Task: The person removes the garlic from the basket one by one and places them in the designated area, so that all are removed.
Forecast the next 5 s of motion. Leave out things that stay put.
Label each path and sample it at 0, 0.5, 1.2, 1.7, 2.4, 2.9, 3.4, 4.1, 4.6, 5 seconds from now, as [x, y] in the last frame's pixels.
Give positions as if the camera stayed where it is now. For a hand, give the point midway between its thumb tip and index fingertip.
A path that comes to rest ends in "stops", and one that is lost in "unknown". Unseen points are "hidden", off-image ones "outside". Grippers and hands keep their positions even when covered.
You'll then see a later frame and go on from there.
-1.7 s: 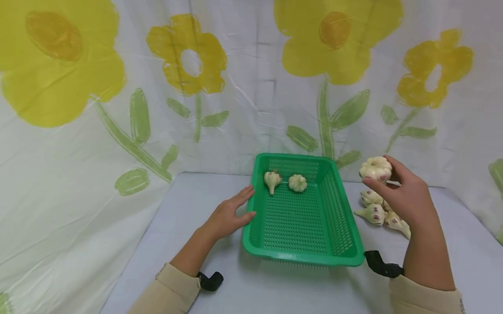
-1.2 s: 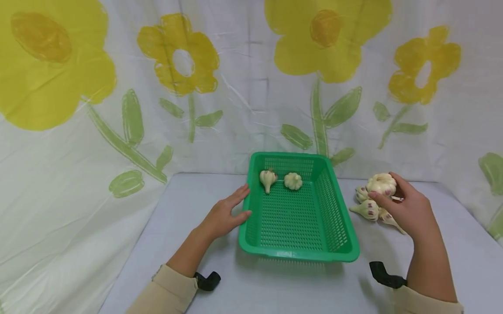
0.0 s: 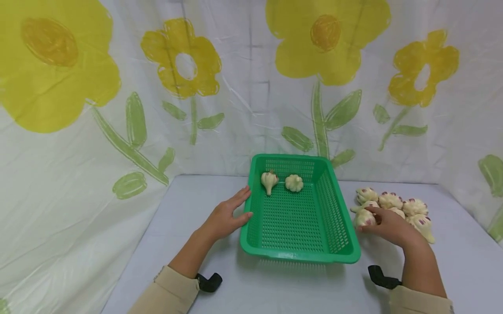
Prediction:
right hand: [359, 219] [355, 225] [363, 223] [364, 221] [363, 220] [367, 214] [364, 200] [310, 171] [276, 164] [269, 170]

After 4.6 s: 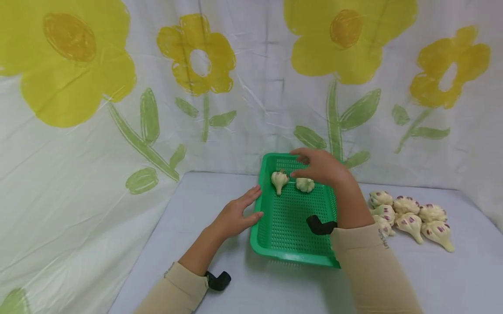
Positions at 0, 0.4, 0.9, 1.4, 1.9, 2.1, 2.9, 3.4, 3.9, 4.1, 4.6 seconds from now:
white garlic bulb with purple marks: [305, 184] [305, 184] [309, 187] [313, 190] [314, 196] [312, 195] [302, 198] [302, 196] [302, 193] [302, 193] [297, 185]
right hand: [288, 165] [280, 169] [284, 174] [295, 173] [297, 184] [298, 187] [292, 198] [295, 197] [297, 194] [297, 194] [291, 187]

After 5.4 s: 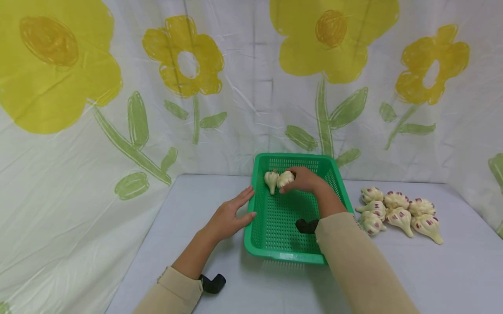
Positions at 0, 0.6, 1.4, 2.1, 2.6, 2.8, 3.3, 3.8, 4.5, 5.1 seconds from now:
white garlic bulb with purple marks: [286, 180] [285, 173] [285, 166] [304, 158] [340, 165] [364, 172] [393, 183] [402, 192] [400, 209] [395, 219]
right hand: [280, 181] [277, 172] [280, 162] [297, 154] [335, 161] [358, 169] [386, 180] [397, 187] [391, 205] [385, 218]

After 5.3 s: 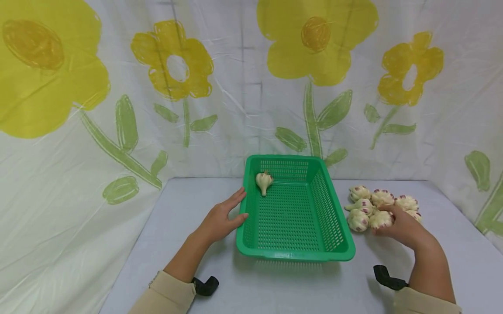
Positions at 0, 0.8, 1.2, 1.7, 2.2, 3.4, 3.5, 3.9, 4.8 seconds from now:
white garlic bulb with purple marks: [380, 221] [380, 228] [379, 229] stops
right hand: [372, 220] [372, 225] [373, 225] [375, 224] [380, 214] [280, 175] [274, 177] [262, 177] [258, 181]

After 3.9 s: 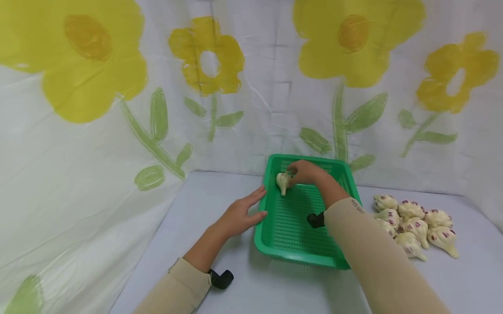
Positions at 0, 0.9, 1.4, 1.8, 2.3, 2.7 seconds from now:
white garlic bulb with purple marks: [283, 181] [282, 182] [283, 183] [284, 182] [295, 155] [328, 137]
right hand: [284, 177] [279, 181] [277, 183] [279, 181] [288, 155] [324, 138]

